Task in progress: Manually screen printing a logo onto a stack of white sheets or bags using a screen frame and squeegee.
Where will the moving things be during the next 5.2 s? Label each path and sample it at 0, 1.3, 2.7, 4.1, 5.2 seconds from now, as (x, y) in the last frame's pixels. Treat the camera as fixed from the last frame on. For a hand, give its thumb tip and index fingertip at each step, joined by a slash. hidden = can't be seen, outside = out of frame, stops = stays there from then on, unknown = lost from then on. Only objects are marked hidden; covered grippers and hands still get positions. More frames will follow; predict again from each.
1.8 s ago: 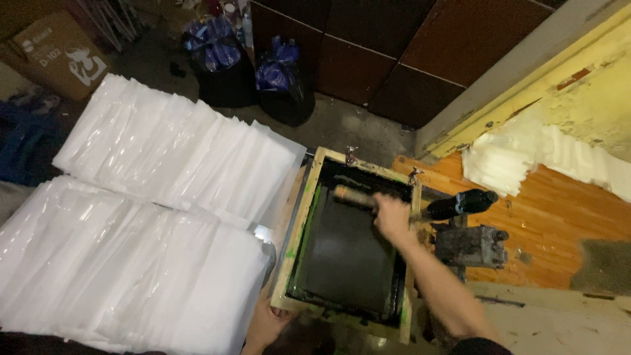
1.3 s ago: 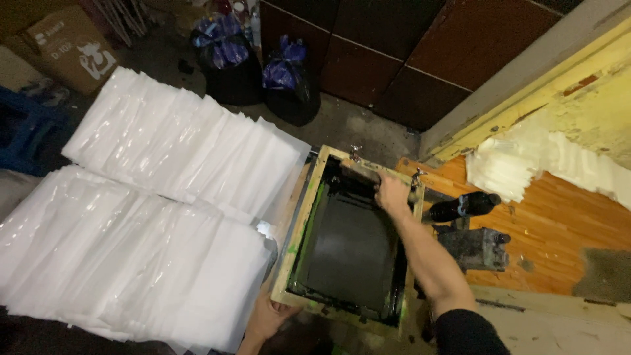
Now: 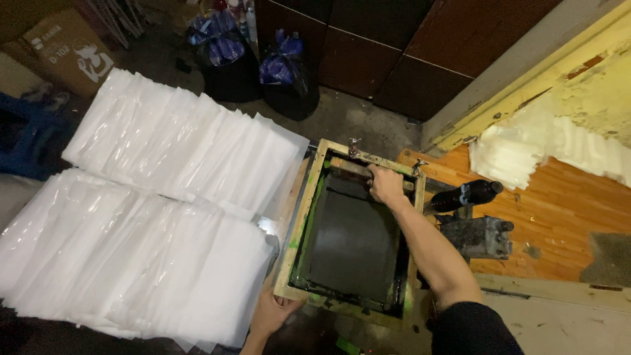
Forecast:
wooden screen printing frame: (353, 235) (352, 231) (414, 192) (409, 179) (416, 186)
wooden squeegee: (369, 174) (357, 266) (469, 164) (470, 146) (460, 156)
white plastic bag: hidden hidden (350, 239) (146, 206) hidden
white plastic bag: hidden hidden hidden (227, 265) (352, 238)
left hand: (303, 299)/(282, 303) (304, 301)/(279, 298) (306, 253)/(303, 256) (236, 293)/(244, 273) (375, 254)/(364, 226)
right hand: (377, 186)/(371, 169) (356, 286)/(361, 260) (467, 189)/(486, 158) (465, 160)/(493, 140) (455, 165)/(480, 149)

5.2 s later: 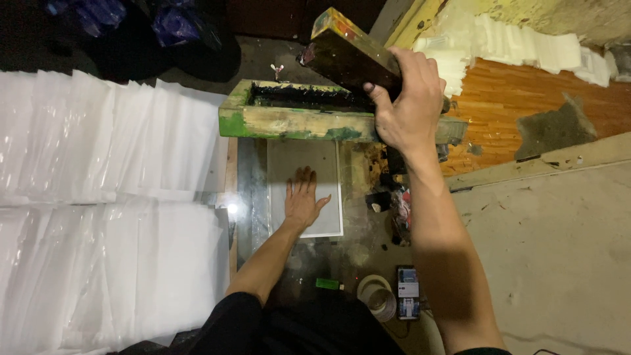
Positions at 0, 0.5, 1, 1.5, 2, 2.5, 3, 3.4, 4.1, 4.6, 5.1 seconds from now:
wooden screen printing frame: (335, 113) (309, 167) (302, 174) (300, 175) (301, 176) (334, 121) (328, 90) (324, 88) (342, 109) stops
wooden squeegee: (370, 67) (330, 208) (312, 154) (311, 228) (308, 183) (372, 81) (376, 34) (383, 37) (371, 63) (372, 65) (372, 55)
white plastic bag: (305, 187) hidden hidden hidden hidden (305, 186) (126, 222) (68, 242) stops
white plastic bag: hidden hidden hidden hidden hidden hidden hidden (166, 263) (308, 184) stops
left hand: (330, 195)/(314, 172) (275, 252)/(254, 240) (268, 253)/(251, 256) (269, 258)/(250, 261) (268, 258)/(243, 246) (269, 196)/(263, 196) (77, 276)/(83, 279) (198, 288)/(194, 265) (323, 208)/(319, 183) (252, 145)/(237, 128) (261, 198)/(254, 181)
right hand: (367, 78)/(388, 53) (336, 210)/(331, 192) (317, 172)/(312, 149) (318, 238)/(310, 219) (315, 194)/(308, 173) (389, 113)/(392, 71) (408, 80)/(407, 76) (400, 68)/(407, 52) (386, 93)/(389, 59) (390, 100)/(390, 59) (383, 87)/(392, 50)

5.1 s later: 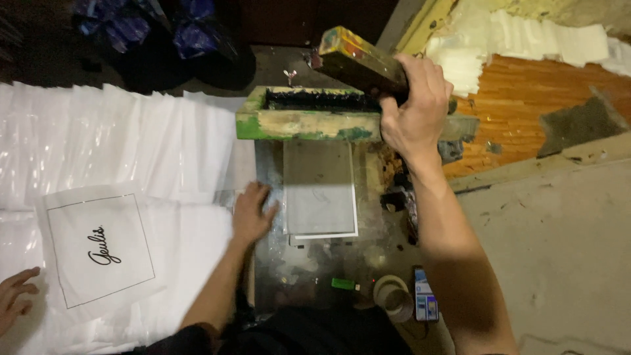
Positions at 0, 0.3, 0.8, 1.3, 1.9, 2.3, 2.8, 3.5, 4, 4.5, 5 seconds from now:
wooden screen printing frame: (345, 115) (341, 114) (342, 111) (313, 174) (310, 174) (311, 181) (316, 185) (312, 178) (315, 176) (314, 170) (307, 177)
wooden squeegee: (373, 69) (371, 67) (370, 60) (326, 185) (318, 225) (319, 226) (312, 110) stops
left hand: (274, 204)/(267, 188) (302, 225)/(291, 201) (303, 229)/(290, 201) (282, 261)/(266, 254) (278, 259)/(253, 234) (278, 262)/(258, 263) (280, 264)/(265, 263) (285, 255)/(266, 258) (282, 257)/(265, 262) (284, 256)/(267, 254) (269, 260)/(257, 253)
right hand: (387, 97)/(394, 61) (388, 94)/(394, 61) (388, 84)/(396, 50) (332, 193)/(327, 177) (331, 230)/(321, 209) (329, 225)/(321, 209) (314, 128)/(309, 102) (421, 292)/(442, 281) (420, 294)/(438, 283) (419, 299)/(442, 285) (406, 302)/(441, 284)

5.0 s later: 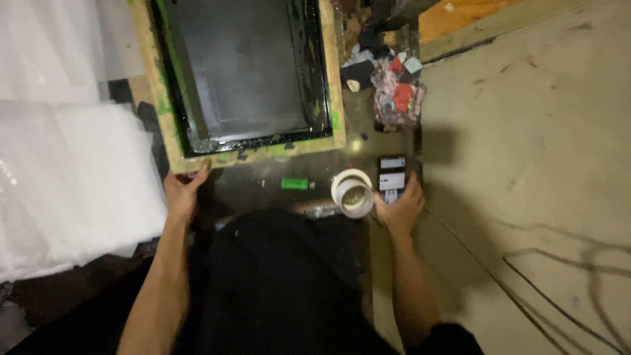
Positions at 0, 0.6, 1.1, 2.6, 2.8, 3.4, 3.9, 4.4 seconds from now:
wooden screen printing frame: (242, 54) (240, 94) (236, 94) (250, 81) (249, 80) (252, 76) (232, 32) outside
left hand: (210, 170)/(195, 163) (198, 180)/(186, 176) (180, 200)/(171, 196) (210, 172)/(197, 168) (213, 174)/(198, 171) (216, 171)/(200, 165) (196, 153)/(178, 158) (217, 133)/(220, 143)
right hand: (375, 198)/(416, 177) (372, 200)/(417, 176) (372, 195)/(419, 173) (377, 194)/(419, 172) (378, 196)/(419, 172) (378, 194)/(421, 173) (373, 140)/(424, 112) outside

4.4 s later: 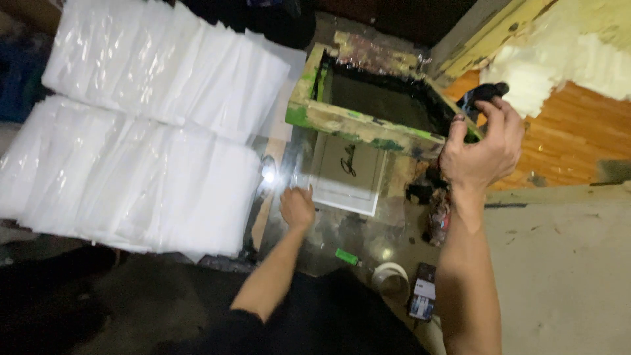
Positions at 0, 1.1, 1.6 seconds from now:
wooden screen printing frame: (380, 102) (381, 86) (378, 77)
white plastic bag: (347, 170) (109, 131) (109, 131)
left hand: (306, 185)/(302, 193) (344, 231)/(348, 214) (82, 188)/(102, 187)
right hand: (463, 120)/(476, 104) (473, 81)/(480, 72) (460, 77)/(464, 82)

